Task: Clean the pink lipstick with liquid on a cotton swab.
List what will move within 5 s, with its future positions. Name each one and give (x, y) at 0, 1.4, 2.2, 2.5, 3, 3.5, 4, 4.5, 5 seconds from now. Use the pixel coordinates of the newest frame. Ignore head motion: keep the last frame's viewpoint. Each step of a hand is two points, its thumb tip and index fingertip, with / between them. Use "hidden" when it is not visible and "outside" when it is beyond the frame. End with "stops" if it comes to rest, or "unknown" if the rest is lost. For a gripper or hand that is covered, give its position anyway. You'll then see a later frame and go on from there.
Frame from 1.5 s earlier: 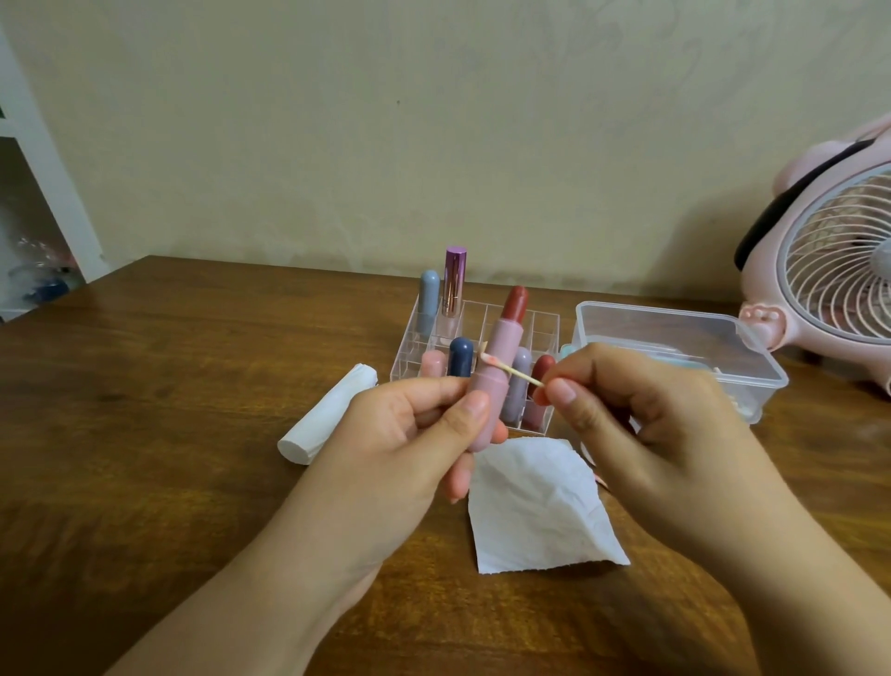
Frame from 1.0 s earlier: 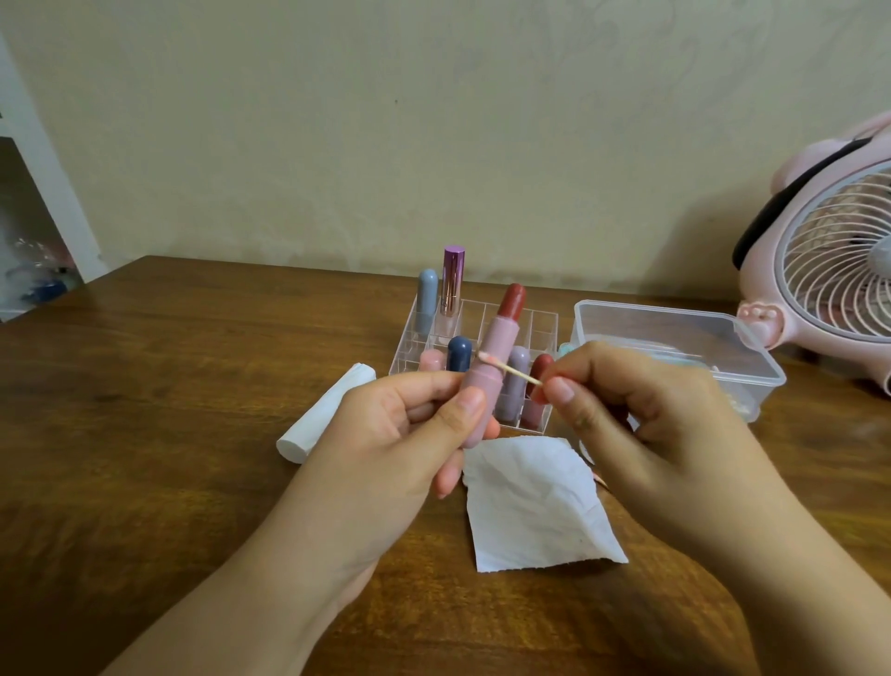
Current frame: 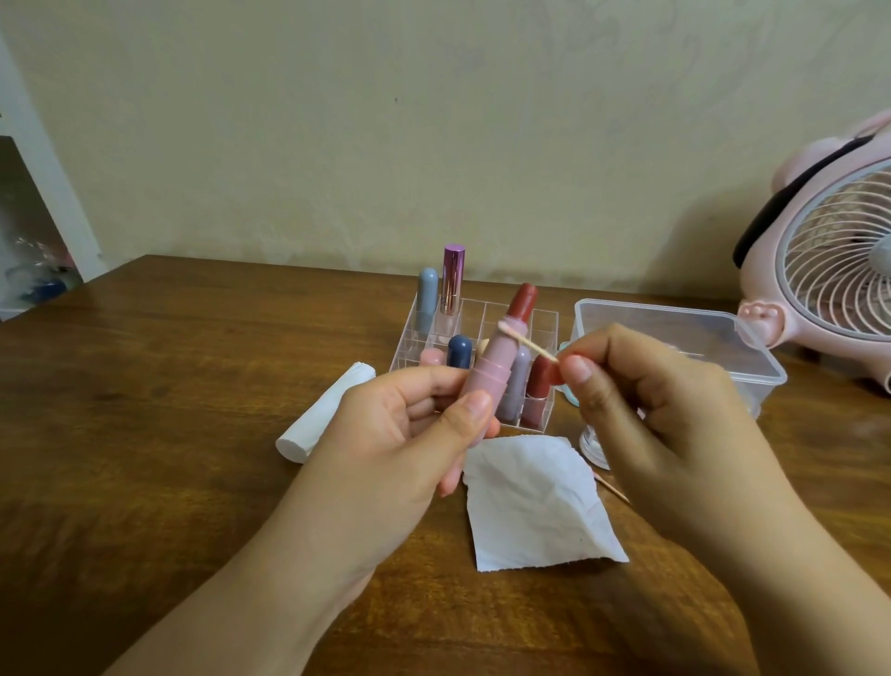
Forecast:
pink lipstick with dark red bullet: (497, 362) (501, 353) (489, 356) (487, 350) (482, 351) (494, 354) (491, 352) (485, 360) (488, 364)
wooden cotton swab: (542, 351) (522, 369) (513, 370) (519, 371) (523, 370) (516, 375) (526, 374) (534, 375) (518, 388)
left hand: (495, 393)/(510, 379) (493, 394)/(519, 376) (508, 385)/(536, 372) (484, 386)/(516, 381) (475, 360)/(529, 383) (485, 389)/(539, 399) (502, 389)/(521, 390) (495, 383)/(541, 395) (483, 369)/(537, 392)
right hand: (563, 366)/(548, 388) (529, 379)/(524, 401) (530, 383)/(522, 396) (543, 379)/(537, 408) (542, 375)/(536, 407) (533, 375)/(533, 408) (546, 379)/(541, 411) (558, 375)/(549, 401) (531, 393)/(530, 412)

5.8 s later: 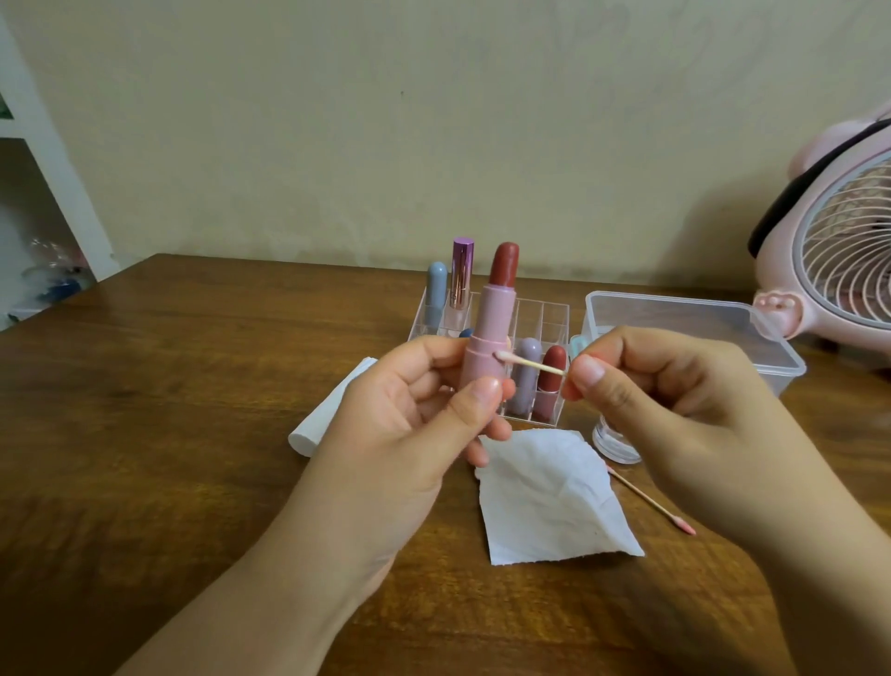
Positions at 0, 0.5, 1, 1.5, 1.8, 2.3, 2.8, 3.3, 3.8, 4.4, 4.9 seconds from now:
pink lipstick with dark red bullet: (490, 334) (505, 336) (502, 350) (492, 335) (468, 330) (471, 340) (483, 334) (507, 336) (495, 348) (414, 300) (392, 331)
wooden cotton swab: (543, 368) (533, 370) (514, 376) (532, 368) (520, 367) (506, 369) (527, 367) (551, 362) (540, 372) (553, 362) (488, 429)
left hand: (523, 389)/(509, 357) (511, 370)/(507, 344) (517, 395)/(497, 367) (507, 375)/(495, 362) (500, 381)/(466, 355) (484, 382)/(451, 359) (502, 380)/(472, 350) (499, 385)/(559, 369) (527, 404)/(562, 400) (434, 351)/(443, 334) (403, 362)/(391, 334)
right hand: (574, 366)/(551, 390) (549, 361)/(548, 417) (534, 367)/(533, 419) (557, 356)/(543, 408) (532, 350)/(534, 415) (524, 361)/(523, 421) (537, 353)/(536, 415) (560, 342)/(549, 383) (554, 352)/(549, 393) (579, 352)/(539, 401) (492, 437)/(496, 460)

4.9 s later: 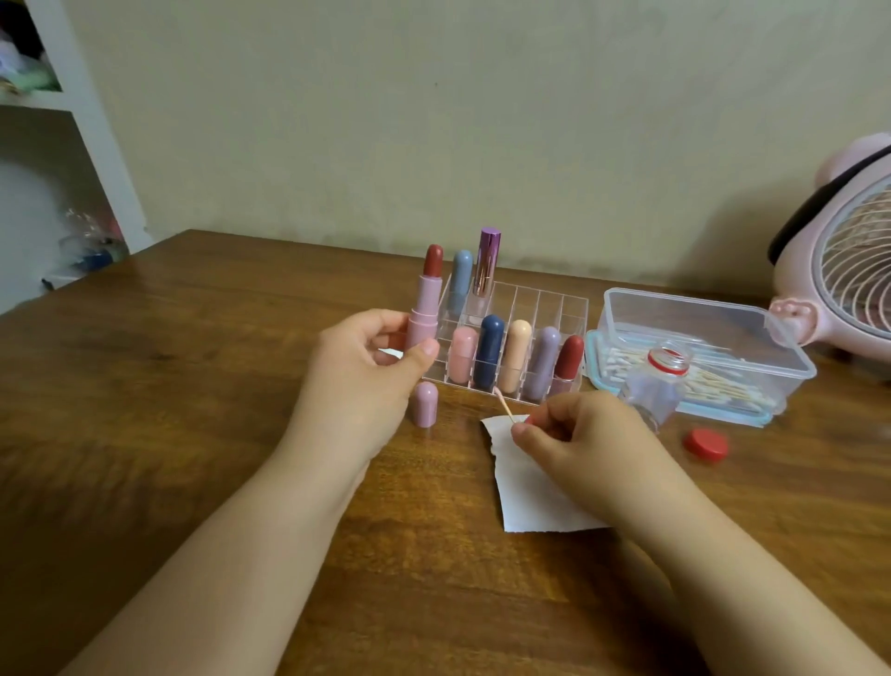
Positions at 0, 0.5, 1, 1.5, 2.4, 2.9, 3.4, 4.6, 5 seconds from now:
pink lipstick with dark red bullet: (426, 309) (422, 344) (390, 363) (406, 364) (410, 334) stops
pink lipstick cap: (425, 404) (425, 404) (425, 404) (425, 404) (432, 407) (476, 355) (486, 368) (412, 411) (398, 407)
wooden cotton swab: (507, 408) (508, 434) (508, 410) (507, 406) (509, 405) (553, 361) (535, 384) (509, 411) (478, 422)
left hand: (431, 341)/(421, 314) (432, 374)/(420, 345) (408, 386)/(393, 382) (415, 375)/(401, 379) (440, 395)/(448, 402) (458, 344)/(481, 336) (470, 343)/(497, 344) (415, 387)/(416, 409) (405, 404)/(387, 413)
right hand: (510, 417)/(512, 438) (498, 436)/(522, 464) (500, 418)/(511, 432) (496, 416)/(509, 428) (497, 415)/(510, 427) (564, 372)/(558, 374) (544, 386)/(540, 396) (513, 405)/(518, 417) (472, 407)/(480, 377)

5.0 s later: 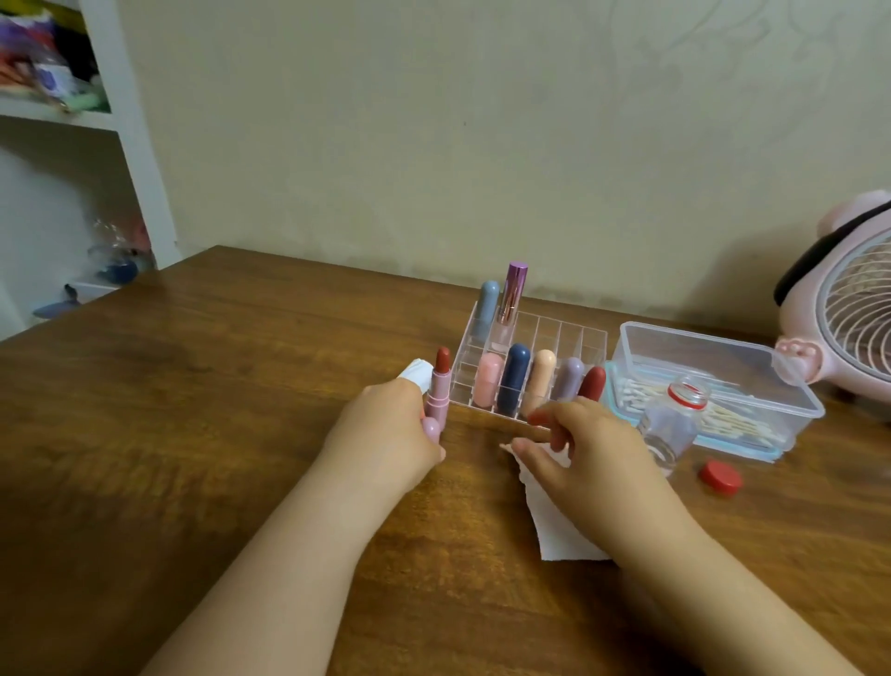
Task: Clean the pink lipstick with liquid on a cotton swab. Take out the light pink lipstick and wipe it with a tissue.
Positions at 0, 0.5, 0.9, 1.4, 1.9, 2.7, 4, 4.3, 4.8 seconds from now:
pink lipstick with dark red bullet: (440, 389) (445, 377) (537, 383) (594, 414) (587, 413) (463, 357) (493, 400) (496, 403) (569, 288)
pink lipstick cap: (430, 429) (433, 427) hidden hidden hidden (433, 441) (543, 390) (540, 393) (604, 268)
left hand: (436, 427)/(420, 435) (438, 416)/(418, 393) (547, 416)/(541, 398) (585, 435)/(605, 461) (614, 422)/(612, 424) (472, 373)/(462, 361) (518, 403)/(529, 384) (520, 398)/(528, 391) (521, 320)/(515, 304)
right hand: (504, 433)/(509, 404) (433, 383)/(430, 380) (532, 384)/(511, 384) (613, 370)/(558, 396) (608, 378)/(555, 383) (501, 426)/(493, 403) (546, 385)/(546, 373) (542, 384)/(546, 376) (610, 255)/(607, 246)

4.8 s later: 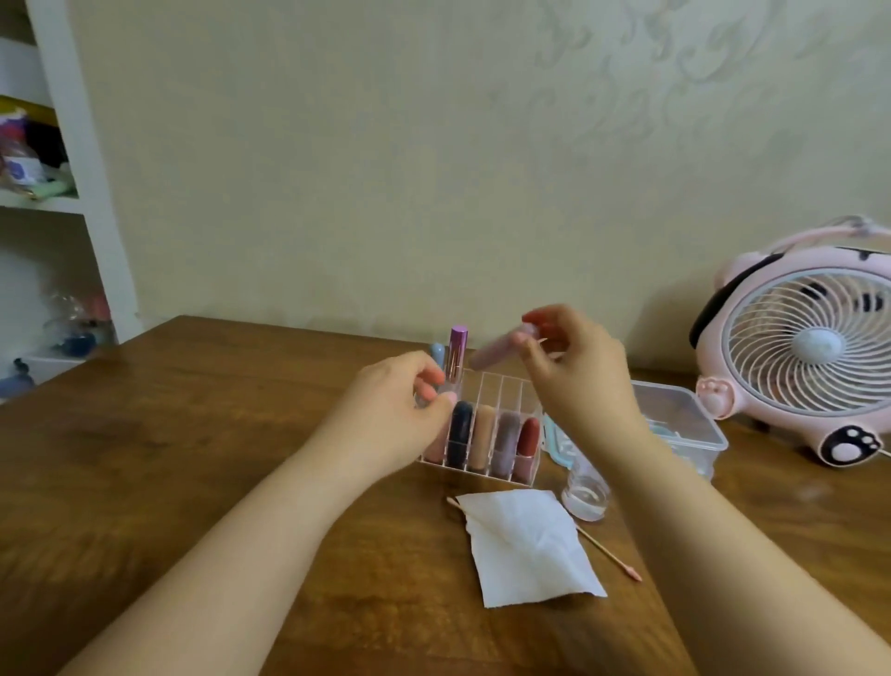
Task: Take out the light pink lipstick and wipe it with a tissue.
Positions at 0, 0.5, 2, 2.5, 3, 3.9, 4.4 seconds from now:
pink lipstick with dark red bullet: (491, 354) (473, 377) (467, 388) stops
pink lipstick cap: (517, 337) (480, 351) (471, 365) stops
light pink lipstick with coral bullet: (434, 450) (434, 450) (436, 449) (404, 453) (423, 450) (452, 445) (460, 436)
light pink lipstick cap: (437, 423) (437, 423) (455, 422) (439, 510) (441, 518) stops
left hand: (452, 384)/(447, 369) (426, 412)/(429, 387) (465, 446)/(459, 452) (419, 472)/(414, 453) (444, 479)/(433, 457) (452, 444)/(473, 465) (458, 446)/(478, 470)
right hand: (522, 325)/(520, 318) (483, 344)/(479, 330) (447, 419)/(455, 417) (429, 509)/(435, 504) (447, 450)/(444, 423) (457, 432)/(435, 444) (463, 435)/(442, 437)

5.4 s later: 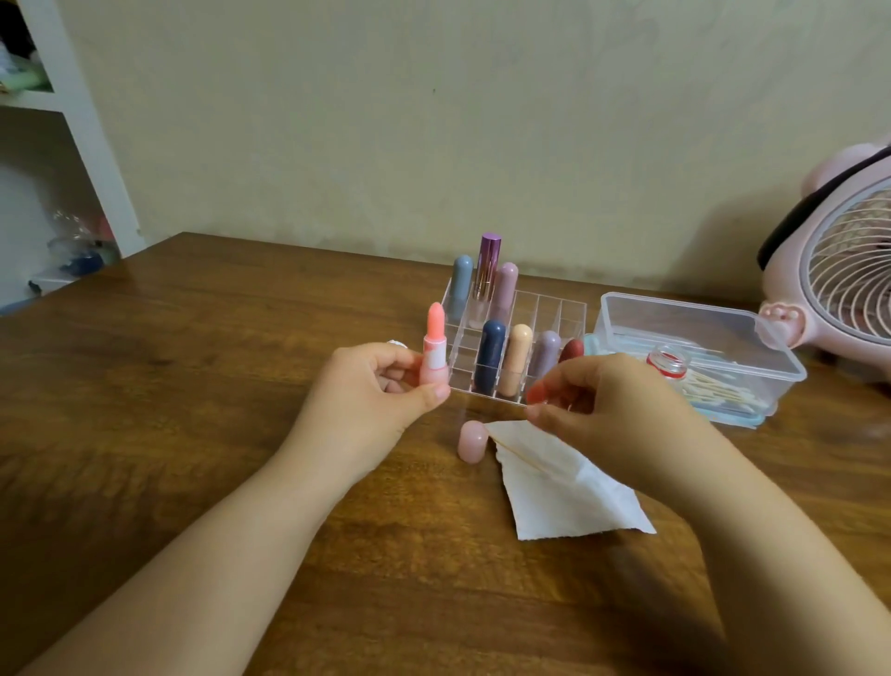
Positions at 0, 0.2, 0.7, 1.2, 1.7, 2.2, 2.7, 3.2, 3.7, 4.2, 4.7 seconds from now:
light pink lipstick with coral bullet: (434, 360) (434, 381) (439, 405) (438, 406) (433, 373) (461, 334) (479, 334) (496, 340) (503, 333) (507, 330) (513, 323)
white tissue sheet: (564, 488) (564, 488) (564, 488) (567, 478) (570, 362) (492, 380) (490, 385) (499, 390) (502, 389) (506, 388) (511, 387)
left hand: (452, 384)/(446, 363) (450, 405)/(444, 387) (450, 426)/(446, 407) (449, 422)/(445, 399) (450, 392)/(441, 383) (478, 361)/(479, 348) (486, 382)/(493, 354) (503, 400)/(502, 371) (495, 400)/(493, 373) (495, 384)/(496, 373) (495, 376)/(508, 376)
right hand: (516, 406)/(513, 400) (517, 430)/(513, 418) (547, 441)/(533, 412) (556, 412)/(546, 407) (586, 347)/(578, 310) (497, 370)/(479, 352) (491, 353)/(485, 365) (490, 344)/(451, 340) (502, 344)/(459, 348) (501, 340)/(457, 345) (501, 332)/(465, 345)

